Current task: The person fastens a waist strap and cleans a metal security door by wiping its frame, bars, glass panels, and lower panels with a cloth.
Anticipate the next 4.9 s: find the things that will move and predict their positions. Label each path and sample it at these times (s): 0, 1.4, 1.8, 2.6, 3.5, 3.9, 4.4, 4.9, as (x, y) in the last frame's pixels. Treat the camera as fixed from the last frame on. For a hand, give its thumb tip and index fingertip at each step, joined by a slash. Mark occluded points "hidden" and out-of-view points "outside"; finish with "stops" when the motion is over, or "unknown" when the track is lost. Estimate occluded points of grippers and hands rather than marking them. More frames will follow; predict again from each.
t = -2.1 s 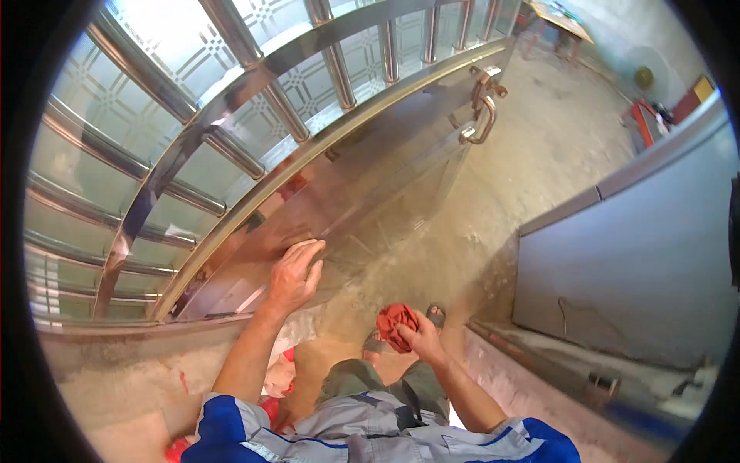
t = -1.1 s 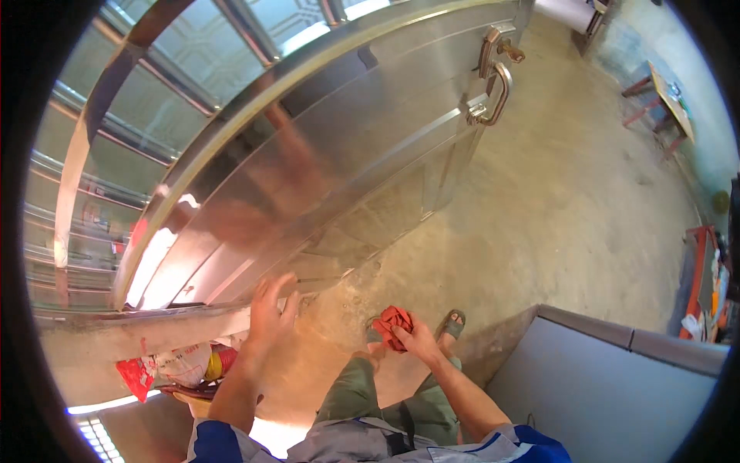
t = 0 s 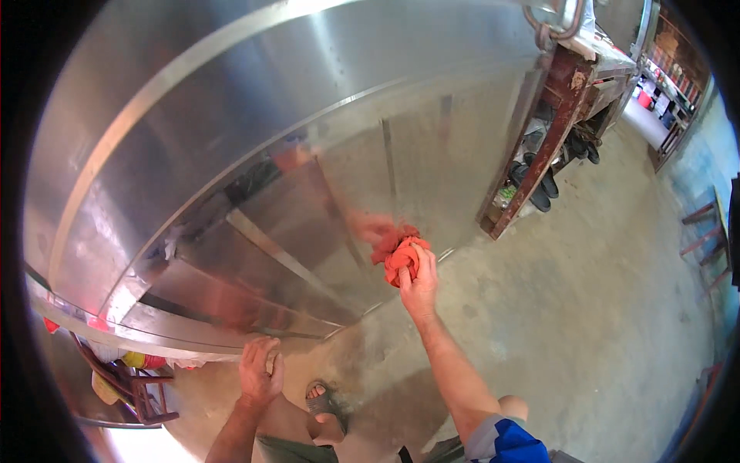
red cloth: (405, 260) (386, 245) (265, 126) (353, 284) (303, 290) (163, 204) (311, 321) (236, 329)
left hand: (275, 359)/(275, 345) (238, 352)/(232, 350) (244, 351)/(233, 348) (243, 357)/(234, 353) stops
right hand: (402, 267)/(413, 245) (389, 242)/(395, 228) (283, 119)/(274, 78) (352, 291)/(356, 277) (310, 279)/(318, 262) (175, 229)/(149, 209) (311, 339)/(299, 333) (252, 336)/(233, 328)

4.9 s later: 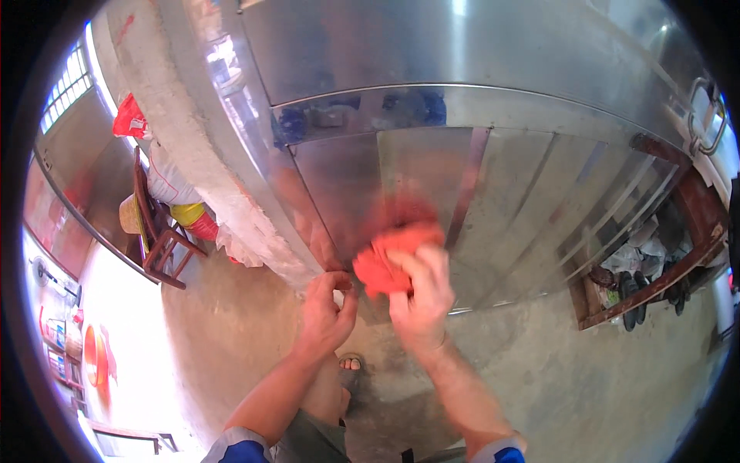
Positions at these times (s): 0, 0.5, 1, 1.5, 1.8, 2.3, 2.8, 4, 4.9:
red cloth: (394, 258) (378, 256) (393, 317) (408, 325) (452, 315) (400, 326) (457, 318) (503, 303) (464, 320)
left hand: (352, 294)/(348, 279) (321, 285)/(321, 274) (322, 296)/(323, 289) (330, 304)/(332, 298) (334, 304)/(336, 298) (341, 304)/(342, 299) (332, 288)/(334, 279) (329, 293)/(331, 287) (331, 284)/(334, 283)
right hand: (401, 276)/(398, 255) (367, 285)/(358, 270) (384, 332)/(378, 323) (420, 322)/(422, 316) (462, 314)/(465, 310) (412, 319)/(414, 319) (466, 311)/(469, 310) (508, 305)/(516, 298) (478, 318)/(486, 314)

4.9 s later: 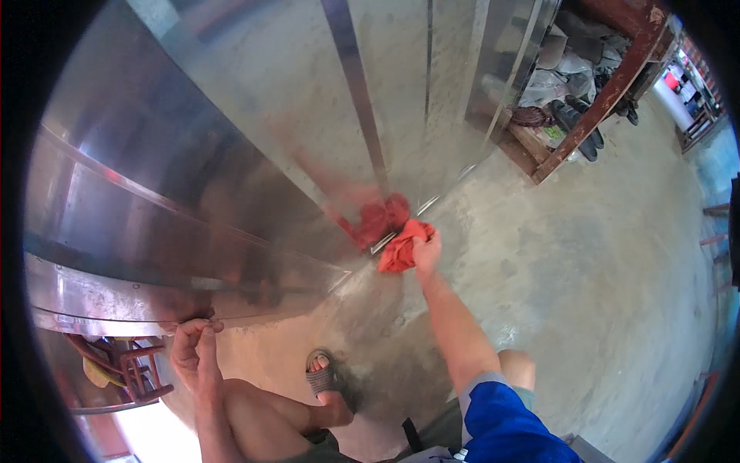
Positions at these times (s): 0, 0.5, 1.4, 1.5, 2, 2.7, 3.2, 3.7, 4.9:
red cloth: (404, 247) (382, 258) (363, 295) (374, 283) (335, 296) (425, 216) (473, 258) (526, 131) (469, 178)
left hand: (206, 331)/(208, 328) (206, 331)/(207, 328) (208, 331)/(209, 326) (211, 328)/(212, 323) (213, 330)/(215, 327) (212, 324)/(213, 319) (251, 333)/(238, 304) (262, 327)/(249, 288) (230, 284)/(216, 257)
right hand: (416, 236)/(423, 226) (380, 267)/(383, 247) (370, 288)/(366, 272) (374, 284)/(373, 270) (337, 294)/(347, 281) (436, 214)/(439, 203) (480, 248)/(483, 236) (544, 126)/(547, 116) (468, 179)/(478, 166)

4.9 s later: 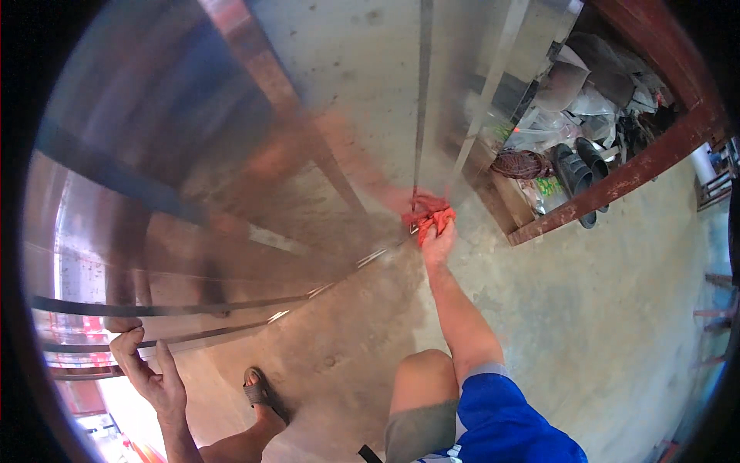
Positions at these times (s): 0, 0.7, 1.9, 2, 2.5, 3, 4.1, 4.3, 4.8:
red cloth: (434, 225) (438, 226) (439, 227) (430, 230) (417, 237) (393, 250) hidden (584, 16) hidden
left hand: (152, 346)/(138, 332) (156, 345)/(143, 334) (157, 343)/(146, 332) (157, 344)/(146, 333) (154, 342)/(144, 334) (156, 341)/(145, 332) (164, 352)/(152, 343) (161, 371)/(149, 356) unknown
right hand: (432, 226)/(447, 213) (440, 228)/(447, 214) (439, 225)/(447, 212) (433, 222)/(441, 214) (428, 223)/(432, 222) (384, 249)/(389, 244) unknown

